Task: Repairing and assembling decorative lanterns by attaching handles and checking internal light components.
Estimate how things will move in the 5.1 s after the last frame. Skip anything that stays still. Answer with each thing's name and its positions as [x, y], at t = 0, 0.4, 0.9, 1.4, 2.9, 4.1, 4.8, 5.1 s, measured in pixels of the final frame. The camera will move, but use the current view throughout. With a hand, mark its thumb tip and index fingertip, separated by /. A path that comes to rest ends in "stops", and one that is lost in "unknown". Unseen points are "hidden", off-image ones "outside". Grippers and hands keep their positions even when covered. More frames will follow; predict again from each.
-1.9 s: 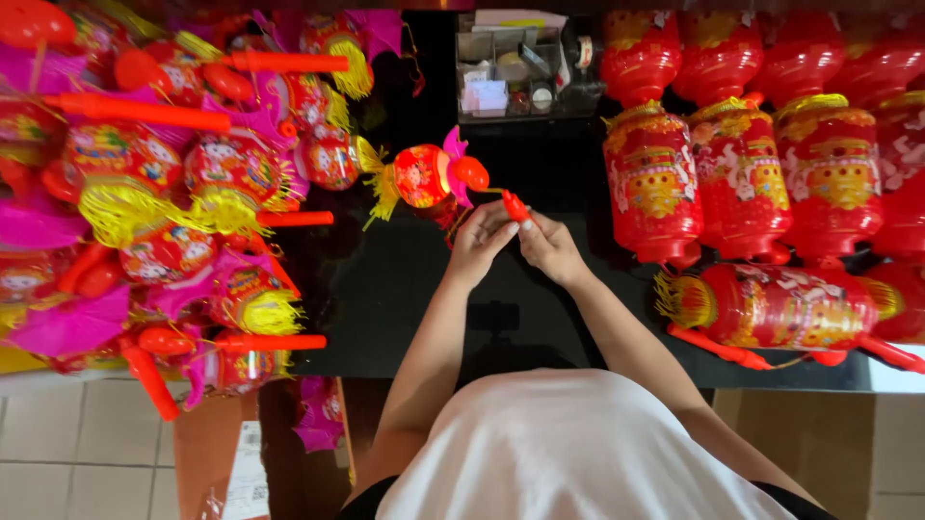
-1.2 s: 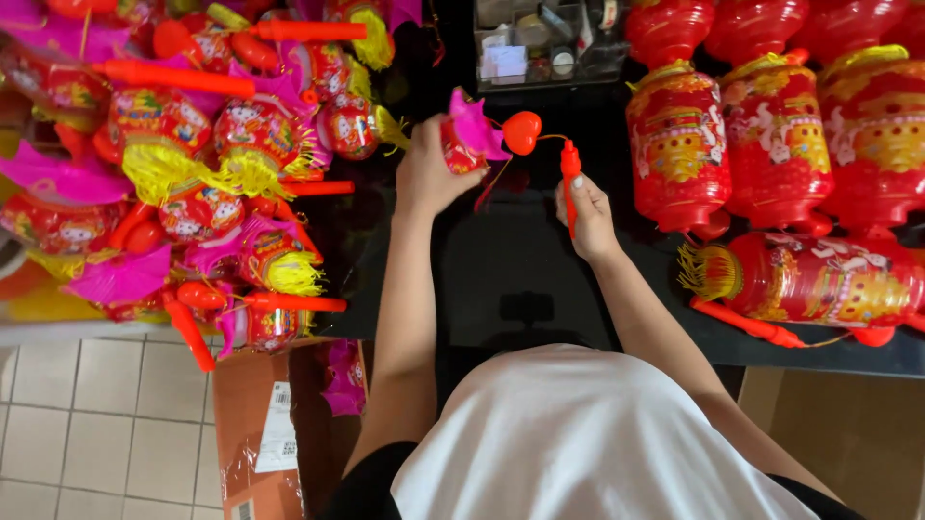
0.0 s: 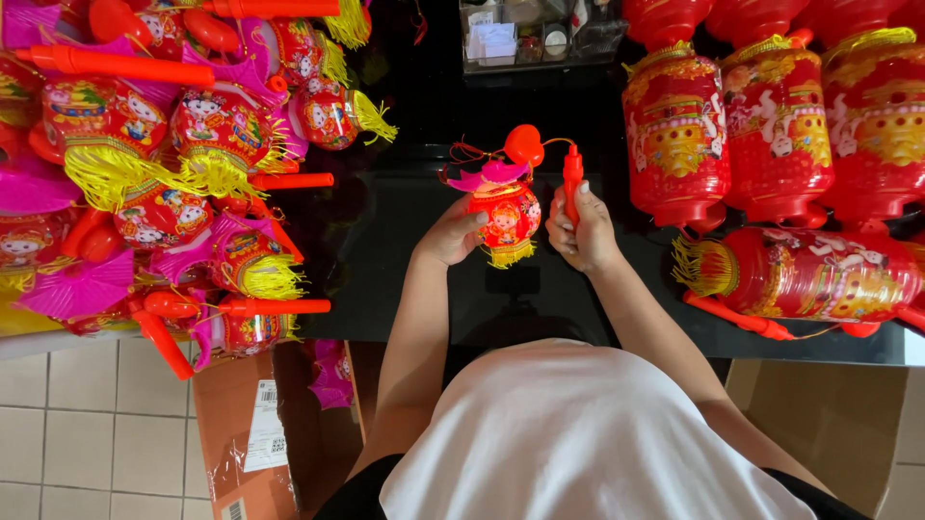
small round red lantern with pink roof and yellow tassel: [506, 217] [504, 216] [502, 218] [502, 218] [503, 216] [519, 228] [493, 232] [446, 214]
red plastic handle tube: [574, 191] [573, 191] [572, 191] [572, 192] [571, 201] [590, 211] [577, 230] [563, 220]
left hand: [490, 215]/[504, 185] [489, 213]/[503, 184] [489, 210]/[503, 185] [487, 209]/[503, 184] [486, 204]/[504, 183] [524, 253]/[503, 225] [512, 242]/[472, 212] [446, 209]/[406, 197]
right hand: [585, 180]/[561, 206] [584, 181]/[561, 207] [584, 180]/[560, 205] [581, 180]/[559, 205] [580, 182]/[555, 192] [575, 253]/[586, 232] [578, 208]/[559, 212] [554, 214]/[544, 192]

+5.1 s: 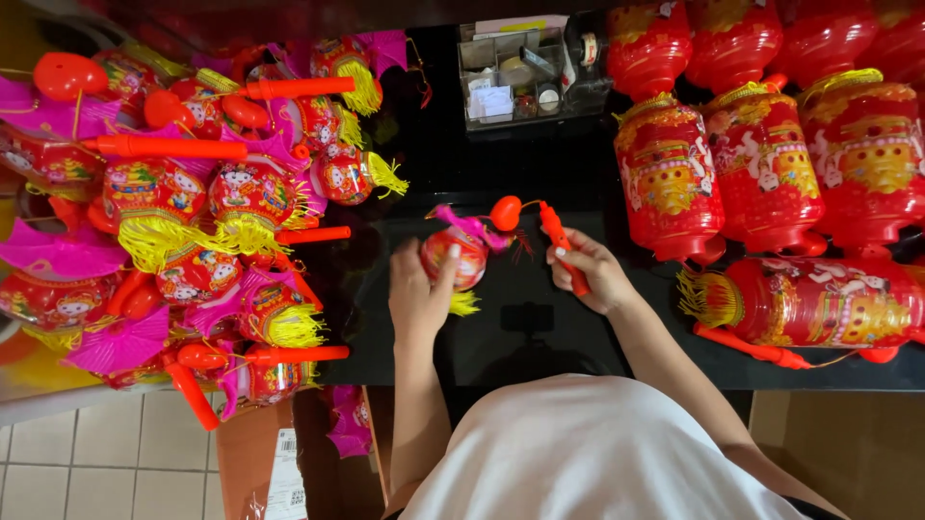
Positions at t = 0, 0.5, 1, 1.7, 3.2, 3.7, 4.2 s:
small round red lantern with pink roof and yellow tassel: [454, 259] [398, 249] stops
red plastic handle tube: [567, 257] [565, 256] [555, 252] [540, 243] [535, 244] [542, 241] [543, 243]
left hand: [455, 252]/[417, 243] [553, 249]/[544, 227] [523, 229]/[529, 206] [506, 230]/[509, 214] stops
right hand: [557, 252]/[547, 231] [572, 239]/[541, 241] [561, 248]/[546, 262] [557, 250]/[558, 265] [548, 252]/[555, 270] [560, 247]/[561, 254] [556, 251]/[558, 258]

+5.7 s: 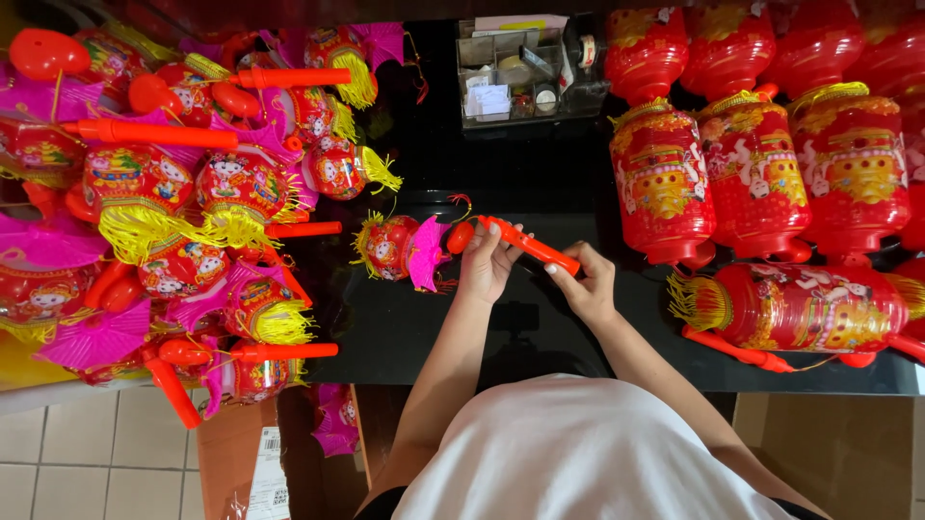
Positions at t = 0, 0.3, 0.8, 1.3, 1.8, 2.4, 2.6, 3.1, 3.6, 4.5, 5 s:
red plastic handle tube: [539, 250] [540, 246] [511, 277] [508, 242] [510, 220] [510, 253] [515, 251] [555, 239] [523, 262] [556, 214] [547, 272]
blue and white AA battery: hidden hidden hidden [492, 247] [500, 251] [498, 248] [501, 251] [496, 250] [506, 249] [526, 201] [526, 201]
blue and white AA battery: hidden hidden hidden hidden hidden hidden hidden [506, 258] [516, 255] [537, 209] [538, 210]
left hand: [497, 225]/[495, 221] [500, 223]/[495, 219] [472, 210]/[487, 212] [483, 209]/[503, 212] [495, 210]/[515, 221] [495, 206]/[509, 215] [497, 211]/[511, 216] [492, 210]/[508, 215] [492, 211]/[509, 212] [490, 219]/[492, 208] [507, 229]/[505, 217]
right hand: [548, 265]/[559, 263] [554, 257]/[564, 255] [520, 298]/[515, 292] [500, 250]/[502, 235] [505, 219]/[502, 202] [502, 263]/[501, 241] [504, 257]/[504, 239] [584, 225]/[576, 221] [499, 267]/[513, 240] [527, 215]/[567, 168] [539, 278]/[546, 271]

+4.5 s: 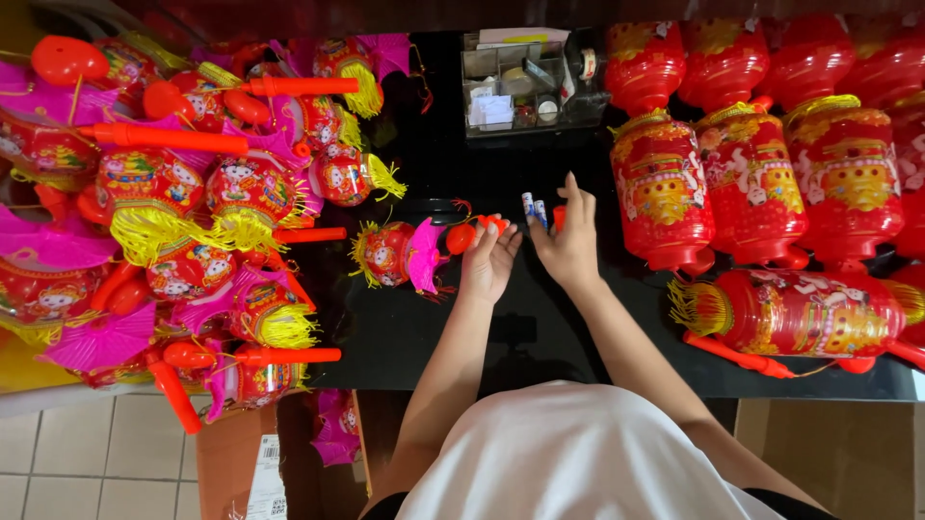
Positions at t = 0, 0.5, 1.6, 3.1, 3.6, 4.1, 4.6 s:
red plastic handle tube: [559, 220] [551, 277] [543, 268] [546, 260] stops
left hand: [494, 225]/[496, 215] [510, 235]/[508, 223] [512, 238]/[511, 221] [521, 237]/[518, 214] stops
right hand: [531, 221]/[570, 174] [543, 282]/[549, 276] [544, 276]/[547, 264] [540, 271]/[551, 257] [533, 268]/[551, 255] stops

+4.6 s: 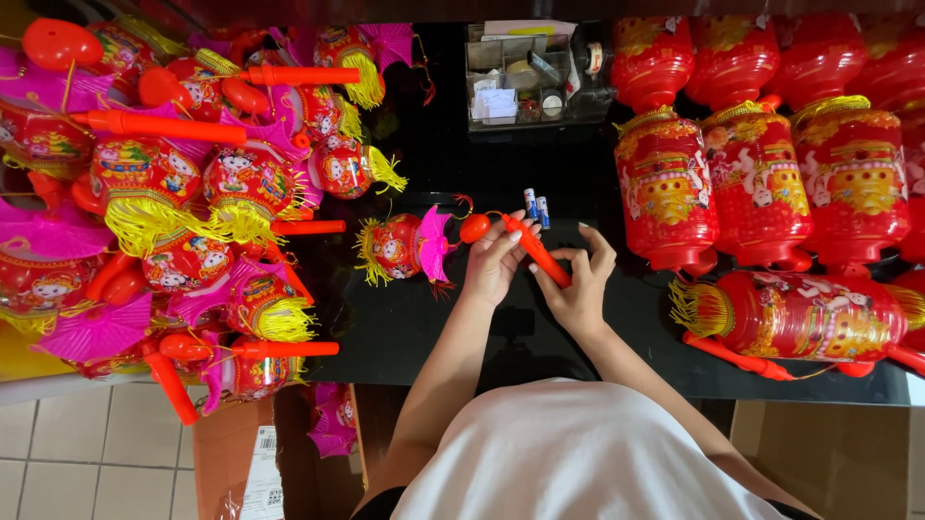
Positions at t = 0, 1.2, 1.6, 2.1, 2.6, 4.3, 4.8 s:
small round red lantern with pink roof and yellow tassel: [399, 246] [399, 246] [399, 246] [478, 315] [373, 436] [324, 405] [324, 405]
red plastic handle tube: [543, 257] [536, 252] [541, 259] [532, 317] [329, 372] [326, 394] [326, 394]
left hand: [521, 233]/[520, 209] [523, 234]/[522, 210] [524, 245]/[524, 218] [466, 365]/[456, 350] [341, 453]/[328, 428] [415, 245]/[383, 226] [409, 242]/[369, 228]
right hand: [532, 265]/[554, 257] [540, 261]/[550, 267] [534, 270]/[546, 268] [536, 332]/[517, 312] [363, 396]/[353, 379] unknown

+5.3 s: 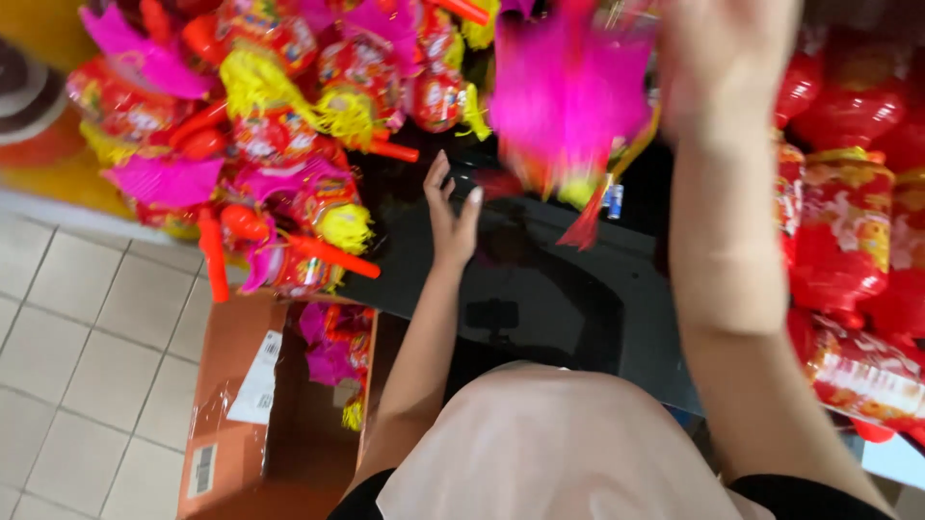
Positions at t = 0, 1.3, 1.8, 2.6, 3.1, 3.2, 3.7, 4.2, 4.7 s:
small round red lantern with pink roof and red handle: hidden [566, 242] [570, 239] [588, 245] [553, 267] [554, 263] [567, 245] [555, 252] [562, 243]
left hand: [474, 192]/[449, 163] [558, 273]/[557, 216] [558, 262]/[562, 212] [544, 245]/[555, 232] [534, 237]/[532, 192] [536, 237]/[530, 190] [527, 219]/[529, 206] [531, 235]/[522, 217] [520, 228]/[514, 217]

